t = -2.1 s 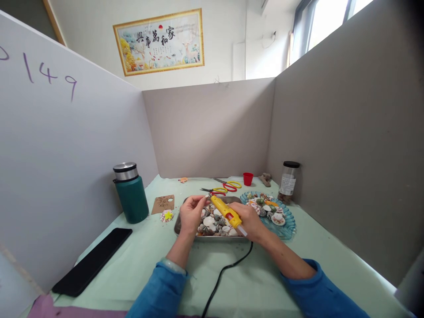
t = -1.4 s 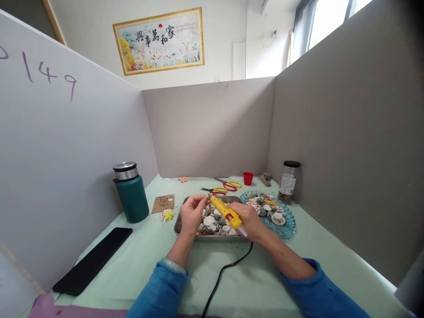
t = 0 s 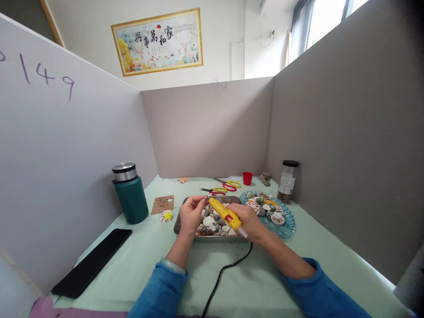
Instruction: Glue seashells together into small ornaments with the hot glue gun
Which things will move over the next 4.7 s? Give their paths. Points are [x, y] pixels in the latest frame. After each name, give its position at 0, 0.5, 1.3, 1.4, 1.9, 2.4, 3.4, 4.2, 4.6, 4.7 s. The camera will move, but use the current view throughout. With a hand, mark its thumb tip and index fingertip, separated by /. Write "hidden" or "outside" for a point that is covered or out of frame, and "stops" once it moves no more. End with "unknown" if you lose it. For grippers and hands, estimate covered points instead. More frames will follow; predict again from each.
yellow hot glue gun: [225, 214] [227, 212] [227, 211] [225, 213] [224, 213] [226, 214] [224, 223] stops
small gray-green seashell: [207, 197] [207, 197] [206, 196] [206, 196] [206, 197] [199, 196] [188, 190] [210, 193] [211, 195] [212, 196]
left hand: [206, 199]/[204, 198] [206, 198]/[204, 198] [206, 198]/[204, 198] [205, 198]/[203, 198] [205, 198]/[203, 198] [198, 195]/[195, 196] [184, 192]/[183, 193] [208, 198]/[209, 195] [207, 201]/[211, 198] [208, 202]/[212, 198]

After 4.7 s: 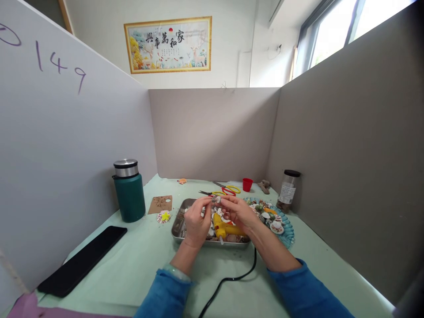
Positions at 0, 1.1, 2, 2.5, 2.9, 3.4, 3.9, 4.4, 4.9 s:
right hand: [221, 200]/[219, 199] [220, 200]/[219, 201] [219, 203]/[217, 200] [218, 204]/[216, 202] [221, 201]/[218, 200] [222, 199]/[220, 206] [219, 200]/[217, 207] [220, 203]/[219, 209] [219, 204]/[218, 211]

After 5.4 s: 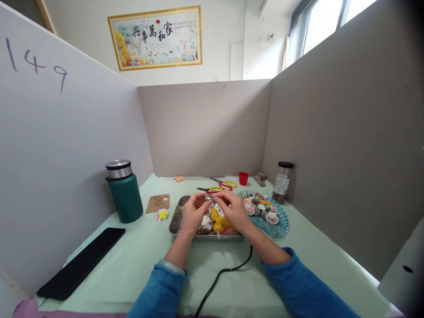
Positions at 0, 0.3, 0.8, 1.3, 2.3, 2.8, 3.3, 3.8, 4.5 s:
small gray-green seashell: [209, 197] [210, 199] [212, 198] [211, 197] [211, 199] [212, 198] [211, 198] [212, 199] [224, 189]
small white seashell: [209, 196] [210, 198] [212, 197] [212, 197] [212, 199] [213, 198] [212, 198] [212, 198] [225, 188]
right hand: [217, 197]/[214, 199] [216, 198]/[213, 198] [219, 196]/[215, 196] [218, 197]/[214, 198] [217, 200]/[215, 200] [218, 200]/[215, 200] [215, 202]/[212, 198] [215, 201]/[215, 200] [229, 191]/[229, 192]

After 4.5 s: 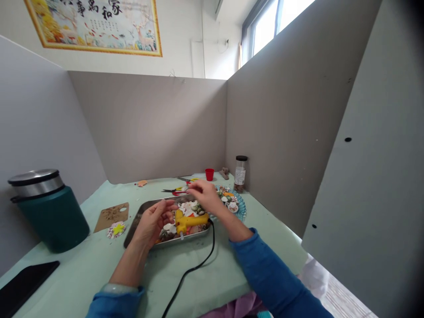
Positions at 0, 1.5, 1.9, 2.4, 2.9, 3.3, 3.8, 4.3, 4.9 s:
yellow hot glue gun: [186, 221] [186, 221] [184, 222] [197, 188] [210, 184] [200, 190] [199, 193] stops
small gray-green seashell: [185, 189] [227, 187] hidden hidden hidden hidden hidden hidden hidden
small white seashell: [186, 188] [228, 186] hidden hidden hidden hidden hidden hidden hidden
left hand: [167, 201]/[173, 203] [162, 201]/[163, 204] [144, 197]/[146, 203] [144, 198]/[147, 201] [167, 213]/[166, 211] [172, 237]/[172, 226] [170, 201]/[171, 201] [169, 211]/[166, 210] [174, 207]/[169, 206]
right hand: [191, 190]/[191, 191] [229, 185]/[227, 187] [193, 227]/[193, 220] [194, 202]/[191, 195] [201, 193]/[201, 189] [194, 202]/[193, 198] [193, 204]/[193, 199] stops

